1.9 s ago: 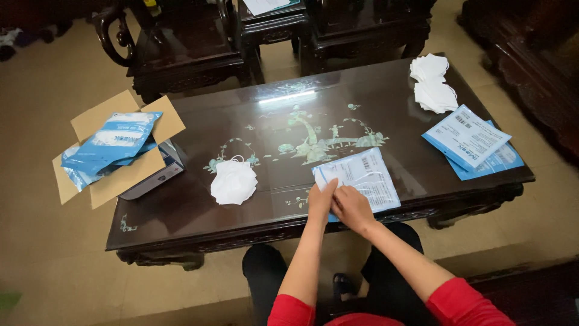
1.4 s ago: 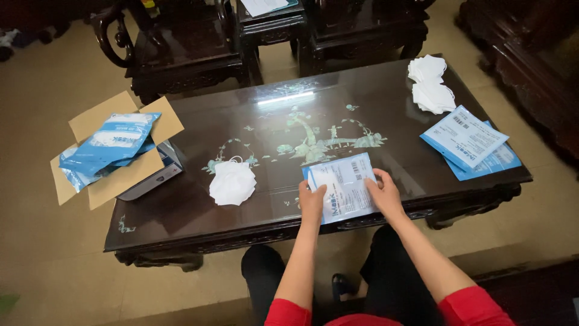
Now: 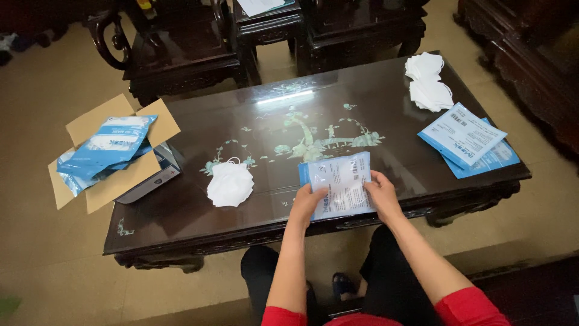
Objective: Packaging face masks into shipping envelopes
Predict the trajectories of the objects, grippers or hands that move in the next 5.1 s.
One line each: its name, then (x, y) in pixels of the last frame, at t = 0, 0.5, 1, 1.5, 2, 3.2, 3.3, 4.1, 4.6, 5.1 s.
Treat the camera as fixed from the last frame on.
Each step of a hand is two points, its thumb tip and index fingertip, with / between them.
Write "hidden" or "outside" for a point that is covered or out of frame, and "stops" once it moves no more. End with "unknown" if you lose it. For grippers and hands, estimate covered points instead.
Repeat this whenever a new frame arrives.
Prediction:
white folded face mask: hidden hidden hidden hidden hidden (299, 172) (302, 169) (328, 172) (323, 174) (320, 188)
white folded face mask: (230, 184) (230, 184) (230, 184) (230, 184) (228, 182) (274, 160) (258, 161) (230, 185) stops
left hand: (328, 191)/(324, 188) (316, 182)/(304, 171) (354, 215)/(351, 191) (277, 187)/(279, 176) (243, 195)/(240, 187) (259, 164)/(257, 160) (244, 166)/(241, 164) (307, 169)/(317, 166) (319, 184)/(317, 176) (293, 183)/(311, 182)
right hand: (363, 183)/(363, 172) (364, 177)/(367, 168) (371, 172)/(376, 152) (350, 201)/(349, 185) (351, 201)/(349, 186) (307, 173)/(311, 168) (315, 171)/(318, 168) (341, 168)/(340, 166) (344, 169)/(344, 165) (335, 182)/(336, 175)

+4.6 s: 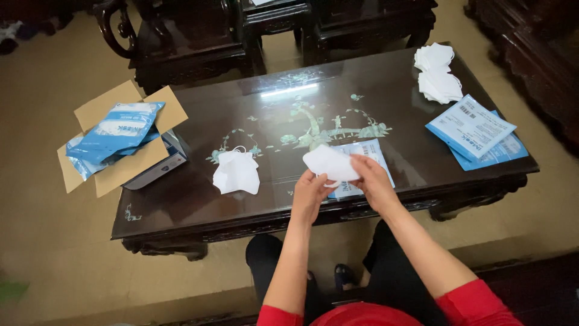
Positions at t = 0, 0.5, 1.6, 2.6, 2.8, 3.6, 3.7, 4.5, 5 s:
blue and white plastic mask pouch: (358, 167) (358, 167) (354, 168) (351, 167) (345, 167) (337, 171) (334, 171) (341, 169) (343, 168)
white folded face mask: (331, 164) (327, 178) (320, 173) (320, 169) (322, 165) hidden hidden hidden hidden
left hand: (326, 175)/(325, 166) (301, 172)/(319, 172) (320, 173)/(313, 170) (321, 175)/(314, 169) (321, 167)/(319, 170) (334, 181)/(322, 174) (335, 176)/(328, 171) (325, 175)/(312, 163) (354, 201)/(350, 180)
right hand: (352, 159)/(351, 156) (343, 172)/(344, 166) (336, 187)/(339, 188) (331, 188)/(336, 189) (327, 192)/(329, 191) (359, 169)/(364, 158) (355, 172)/(362, 159) (361, 173)/(369, 160) (371, 171)/(378, 149)

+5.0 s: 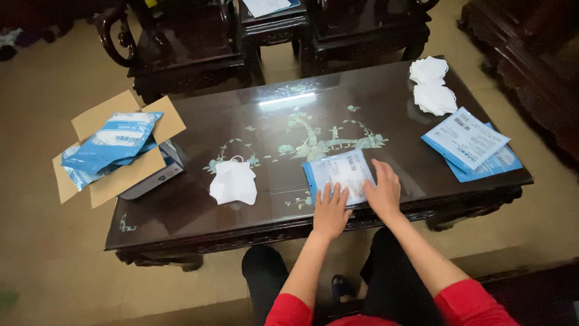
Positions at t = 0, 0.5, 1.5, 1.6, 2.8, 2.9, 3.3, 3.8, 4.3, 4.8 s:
white folded face mask: (234, 183) (234, 183) (256, 178) (271, 180) (318, 198) (318, 195) (284, 208) (309, 182) (309, 183) (312, 179)
left hand: (351, 211)/(347, 190) (306, 182)/(311, 175) (243, 179)/(236, 176) (258, 179)/(252, 174) (317, 197)/(312, 189) (307, 191)/(302, 184) (281, 200)/(275, 198) (306, 175)/(304, 176) (311, 185)/(298, 181) (312, 184)/(304, 182)
right hand: (367, 181)/(374, 160) (346, 201)/(344, 186) (346, 198)/(344, 184) (341, 187)/(343, 174) (323, 197)/(325, 185) (323, 197)/(326, 184) (321, 199)/(321, 190) (319, 200)/(330, 195) (324, 195)/(328, 196) (324, 196)/(328, 196)

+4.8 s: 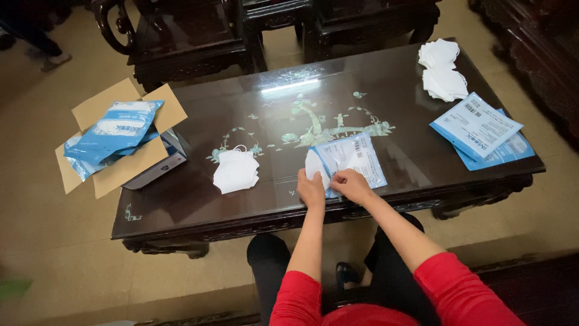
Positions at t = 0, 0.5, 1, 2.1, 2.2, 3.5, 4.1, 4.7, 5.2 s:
white folded face mask: (235, 171) (235, 171) (235, 171) (235, 171) (235, 171) (235, 171) (238, 168) (234, 169) (280, 169)
left hand: (317, 173)/(309, 171) (336, 168)/(320, 168) (332, 173)/(323, 168) (333, 174)/(319, 169) (330, 174)/(317, 167) (349, 188)/(346, 171) (240, 184)/(220, 174) (234, 182)/(224, 180) (279, 176)/(258, 166)
right hand: (329, 186)/(333, 185) (329, 189)/(335, 187) (357, 182)/(362, 167) (353, 187)/(362, 168) (353, 186)/(363, 168) (352, 190)/(351, 172) (354, 190)/(351, 173) (353, 189)/(351, 173) (352, 186)/(351, 158)

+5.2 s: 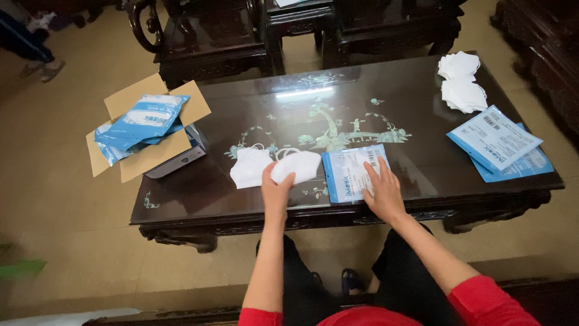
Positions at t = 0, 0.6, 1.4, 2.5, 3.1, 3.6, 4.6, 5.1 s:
white folded face mask: (296, 168) (348, 160) (321, 172) (324, 178) (329, 174) (327, 171) hidden hidden
left hand: (294, 174)/(275, 163) (313, 175)/(305, 171) (327, 169)/(316, 167) (329, 178)/(316, 174) (335, 180)/(324, 177) (338, 179)/(324, 175) (346, 173)/(332, 168) (349, 174)/(340, 170)
right hand: (365, 190)/(366, 162) (350, 172)/(353, 167) (333, 190)/(347, 187) (341, 189)/(345, 191) (339, 189)/(343, 191) (339, 193)/(338, 187) (382, 174)/(389, 156) (380, 171)/(392, 151)

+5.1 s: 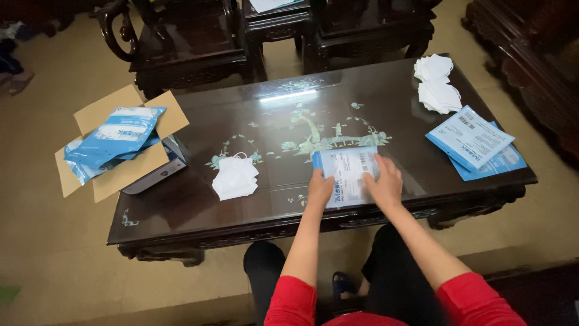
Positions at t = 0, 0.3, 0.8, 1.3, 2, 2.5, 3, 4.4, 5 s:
white folded face mask: (235, 177) (235, 177) (235, 177) (235, 176) (235, 177) (225, 160) (298, 201) (309, 181) (317, 177)
left hand: (334, 180)/(325, 176) (330, 180)/(319, 168) (335, 192)/(336, 177) (244, 196)/(240, 180) (238, 195)/(233, 183) (212, 169)/(214, 166) (298, 188)/(300, 186) (318, 182)/(309, 182) (325, 183)/(318, 184)
right hand: (365, 176)/(375, 155) (338, 202)/(335, 182) (338, 203)/(338, 180) (338, 204)/(339, 182) (338, 205)/(339, 183) (339, 204)/(338, 182) (307, 197)/(301, 175) (330, 190)/(331, 194) (327, 192)/(330, 195)

